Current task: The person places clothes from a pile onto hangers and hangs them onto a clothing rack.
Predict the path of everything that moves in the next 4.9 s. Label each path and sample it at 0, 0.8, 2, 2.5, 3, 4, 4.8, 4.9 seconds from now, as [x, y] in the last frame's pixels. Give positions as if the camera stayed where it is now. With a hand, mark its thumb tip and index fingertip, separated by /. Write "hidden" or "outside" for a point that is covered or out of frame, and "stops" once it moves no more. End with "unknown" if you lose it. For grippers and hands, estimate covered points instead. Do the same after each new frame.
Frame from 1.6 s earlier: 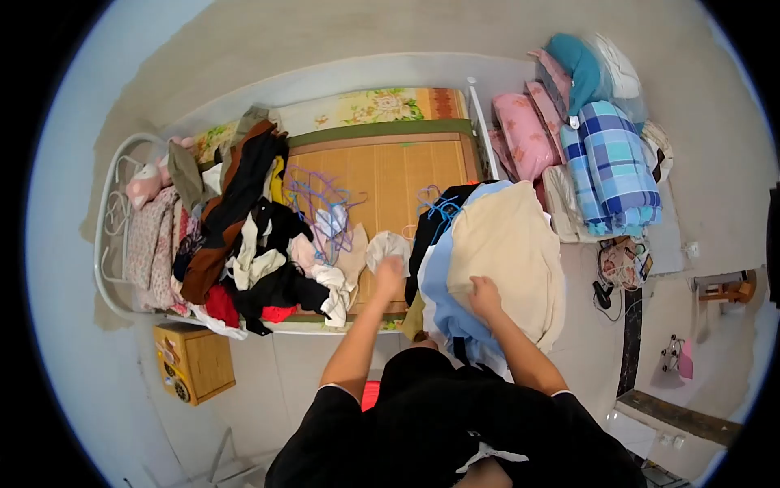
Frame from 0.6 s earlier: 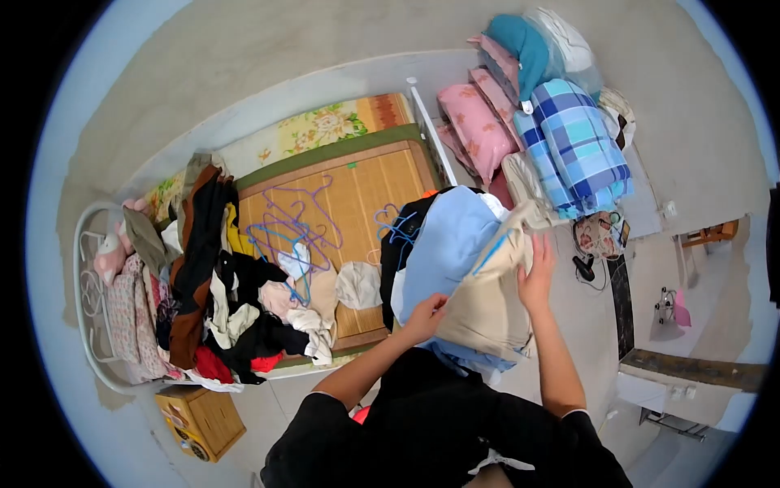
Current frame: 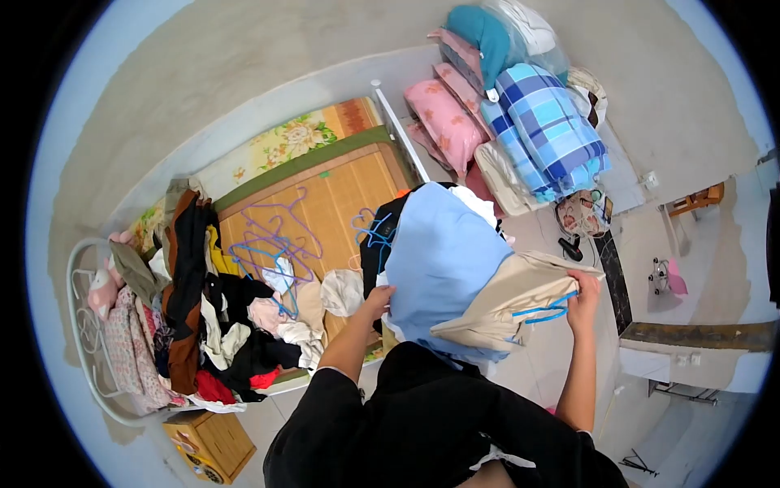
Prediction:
beige top on blue hanger: [512, 299] [529, 326] [515, 319] [593, 414] outside outside outside outside
light blue top on blue hanger: [441, 259] [453, 273] [474, 267] [620, 365] [642, 441] outside outside outside
left hand: [394, 287]/[396, 288] [395, 290]/[397, 289] [413, 278]/[412, 286] [600, 370]/[592, 372] [634, 433]/[628, 434] outside outside outside
right hand: [572, 288]/[572, 273] [597, 346]/[600, 336] [585, 337]/[591, 332] [604, 454]/[602, 454] outside outside outside outside

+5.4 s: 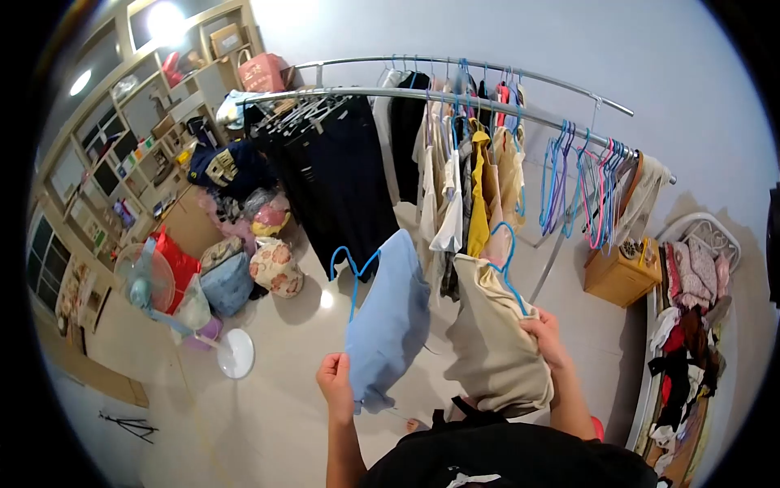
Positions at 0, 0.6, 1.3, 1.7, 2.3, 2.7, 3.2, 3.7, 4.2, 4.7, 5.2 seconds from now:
beige top on blue hanger: [496, 339] [456, 277] [404, 216] [379, 207] [389, 257] [386, 181] [411, 173] stops
light blue top on blue hanger: [390, 317] [373, 243] [297, 233] [306, 201] [358, 192] [359, 169] [391, 159] stops
bunch of blue and purple hangers: [556, 183] [556, 183] [556, 183] [556, 183] [556, 183] [556, 183] [556, 183] [558, 176] [563, 173] stops
left hand: [344, 356]/[349, 360] [337, 265]/[341, 271] [255, 237]/[250, 242] [278, 175]/[274, 177] [372, 165]/[371, 167] [375, 135]/[375, 137] [371, 155]/[367, 142] [463, 199]/[469, 191] [534, 219]/[539, 213] [562, 193]/[564, 181] [581, 169]/[580, 168]
right hand: [522, 324]/[514, 314] [473, 264]/[462, 261] [395, 190]/[400, 174] [373, 210]/[389, 220] [364, 192]/[368, 204] [386, 133]/[390, 128] [402, 163]/[408, 149] [544, 205]/[555, 195] [564, 202]/[567, 205] [580, 199]/[582, 202] [588, 200]/[590, 200]

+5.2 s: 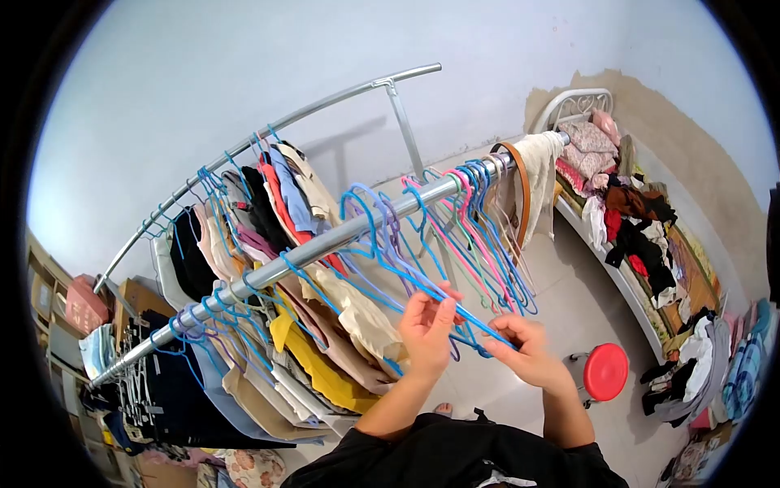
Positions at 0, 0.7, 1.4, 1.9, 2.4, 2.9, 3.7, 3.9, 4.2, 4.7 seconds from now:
bunch of blue and purple hangers: [414, 278] [573, 341] [698, 361] [705, 350] [704, 348] [692, 257] [681, 262] stops
gray trousers on clip hanger: hidden [709, 365] [709, 365] [709, 365] [709, 365] [709, 365] [711, 348] [715, 343] [710, 346] [716, 355]
left hand: [446, 301]/[441, 285] [646, 365]/[645, 363] [704, 389]/[701, 393] [720, 363]/[719, 364] [726, 357]/[726, 357] [722, 283]/[719, 276] [719, 332]/[720, 332] [730, 346]/[730, 347] [716, 328]/[717, 321] [734, 351]/[736, 355]
right hand: [489, 345]/[490, 337] [648, 391]/[643, 383] [705, 395]/[703, 390] [723, 380]/[722, 378] [727, 382]/[726, 381] [732, 351]/[730, 351] [725, 341]/[725, 346] [735, 331]/[735, 339] [721, 344]/[723, 345] [740, 349]/[739, 355]

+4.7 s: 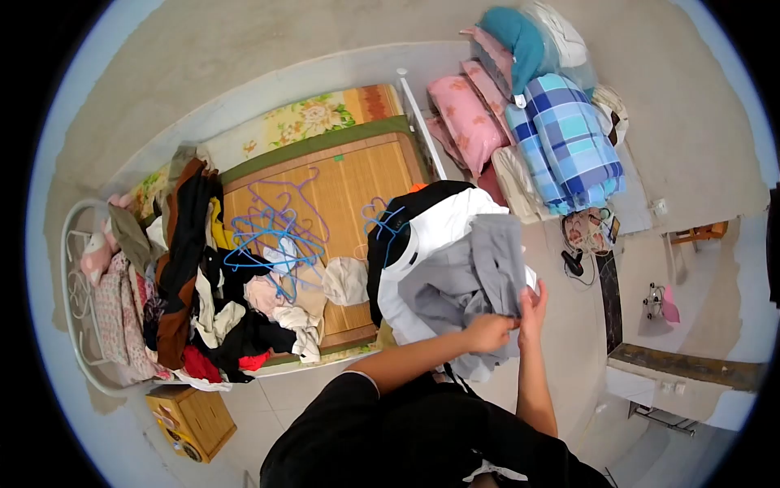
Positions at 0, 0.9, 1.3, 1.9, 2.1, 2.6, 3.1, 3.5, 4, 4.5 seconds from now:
gray trousers on clip hanger: [475, 281] [480, 308] [481, 326] [455, 331] [470, 331] [458, 318] [447, 309] [451, 319] [465, 324] [500, 350]
white printed T-shirt on blue hanger: [433, 238] [433, 238] [433, 238] [433, 238] [433, 238] [433, 238] [433, 238] [442, 230] [487, 254] [676, 476]
left hand: [505, 335]/[521, 323] [446, 311]/[454, 301] [442, 335]/[454, 328] [429, 287]/[426, 289] [448, 280]/[438, 274] [436, 268]/[437, 269] [373, 254]/[374, 253] [395, 269]/[389, 267] [392, 274]/[395, 274] [451, 415]/[453, 412]
right hand: [524, 296]/[535, 285] [521, 310]/[527, 293] [477, 294]/[476, 278] [495, 307]/[496, 301] [489, 312]/[491, 307] [458, 296]/[457, 278] [430, 270]/[426, 265] [445, 281]/[442, 273] [511, 301]/[511, 292] [567, 368]/[568, 361]

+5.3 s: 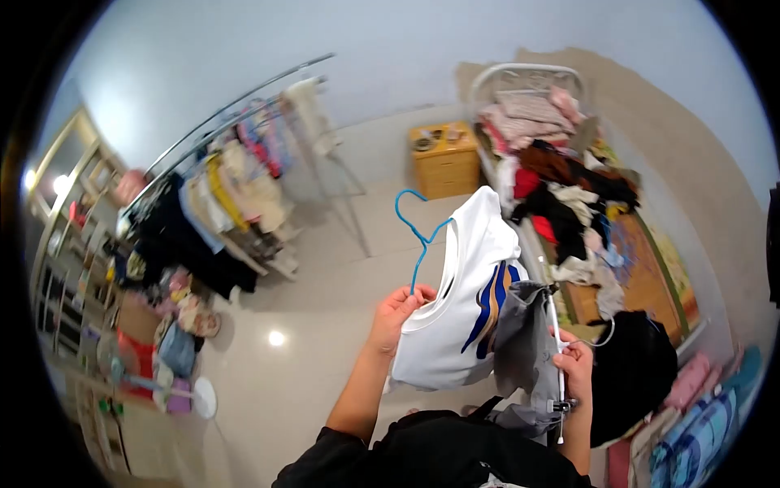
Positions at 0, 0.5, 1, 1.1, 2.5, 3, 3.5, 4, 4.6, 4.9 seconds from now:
gray trousers on clip hanger: [526, 348] [352, 327] [276, 283] [270, 278] [171, 229] [168, 225] [146, 213] [177, 222] stops
white printed T-shirt on blue hanger: [461, 299] [226, 345] [191, 327] [190, 320] [159, 225] [182, 204] [193, 199] stops
left hand: [412, 296]/[419, 303] [229, 350]/[235, 347] [194, 333]/[197, 330] [190, 326]/[192, 323] [154, 222]/[157, 220] [177, 188]/[180, 187] [171, 208]/[180, 206] [161, 226]/[168, 224] [167, 230]/[169, 226] [169, 231]/[167, 223]
right hand: [553, 359]/[551, 328] [353, 323]/[348, 293] [268, 253]/[267, 241] [263, 251]/[260, 240] [172, 217]/[171, 216] [162, 221]/[161, 217] [134, 205]/[136, 205] [162, 189]/[162, 189] [165, 203]/[170, 200] [162, 228]/[166, 224]

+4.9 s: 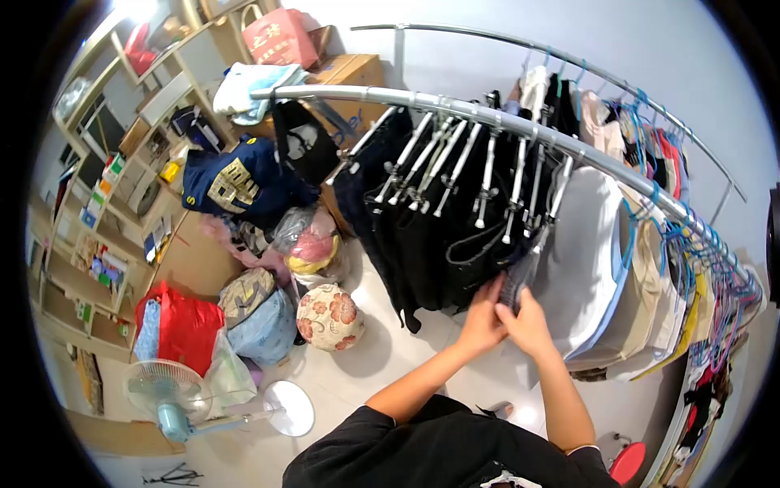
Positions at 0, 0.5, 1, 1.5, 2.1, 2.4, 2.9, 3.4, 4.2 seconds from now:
gray trousers on clip hanger: [522, 278] [550, 269] [550, 269] hidden hidden hidden hidden hidden hidden
left hand: [513, 319]/[500, 276] [576, 368]/[585, 347] [660, 454]/[675, 441] [674, 465]/[680, 460] unknown
right hand: [502, 306]/[510, 294] [599, 405]/[600, 392] [645, 486]/[646, 482] outside unknown

